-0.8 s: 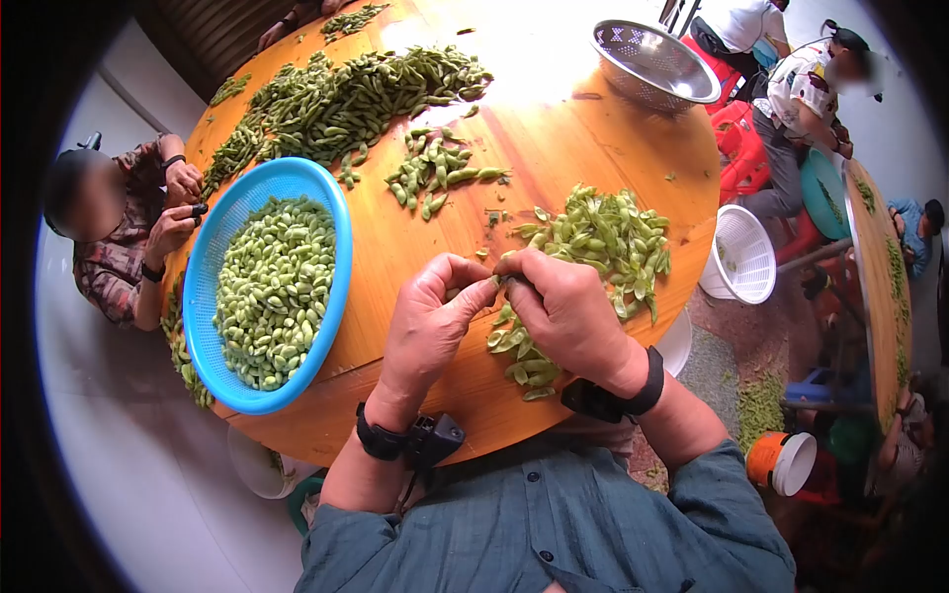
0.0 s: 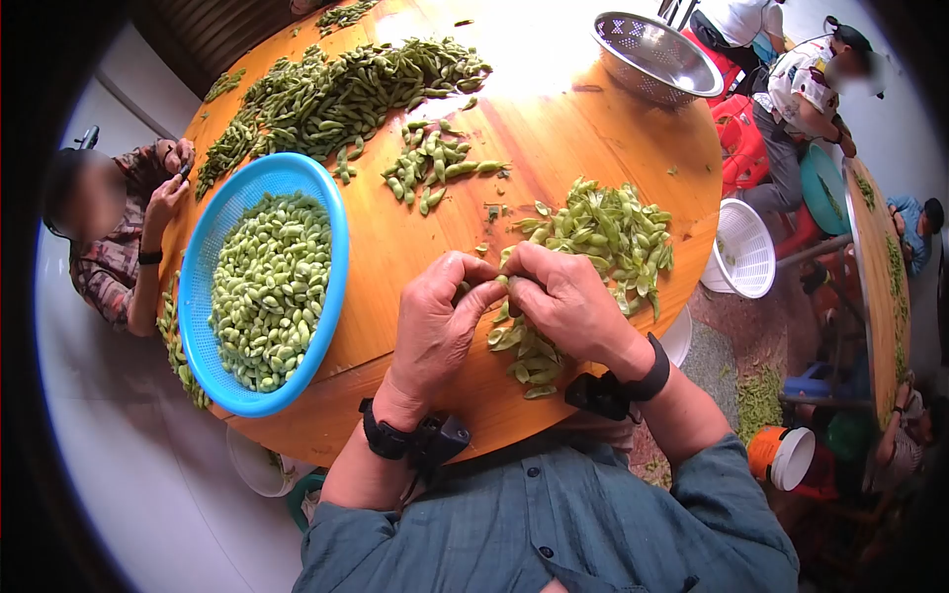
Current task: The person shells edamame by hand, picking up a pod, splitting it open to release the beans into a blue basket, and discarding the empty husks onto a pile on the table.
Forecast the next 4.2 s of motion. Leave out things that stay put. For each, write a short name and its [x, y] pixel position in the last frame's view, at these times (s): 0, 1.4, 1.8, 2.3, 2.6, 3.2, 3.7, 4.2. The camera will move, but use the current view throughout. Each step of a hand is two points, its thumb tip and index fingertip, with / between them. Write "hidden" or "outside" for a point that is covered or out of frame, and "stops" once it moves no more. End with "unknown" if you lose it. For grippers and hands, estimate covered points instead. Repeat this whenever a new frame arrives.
green edamame pod: [491, 166] [491, 166] [491, 166] [500, 183] [522, 252] [512, 261] [518, 279] [511, 271]
left hand: [496, 282]/[492, 275] [297, 256]/[315, 257] [395, 224]/[391, 201] [487, 190]/[478, 181] [501, 263]/[504, 266] [504, 280]/[505, 273] [507, 282]/[504, 280] [506, 273]/[501, 284]
right hand: [520, 278]/[517, 278] [532, 279]/[536, 264] [543, 270]/[544, 252] [549, 267]/[540, 241] [537, 263]/[527, 237] [529, 274]/[527, 264] [528, 284]/[527, 290] [524, 277]/[523, 279]

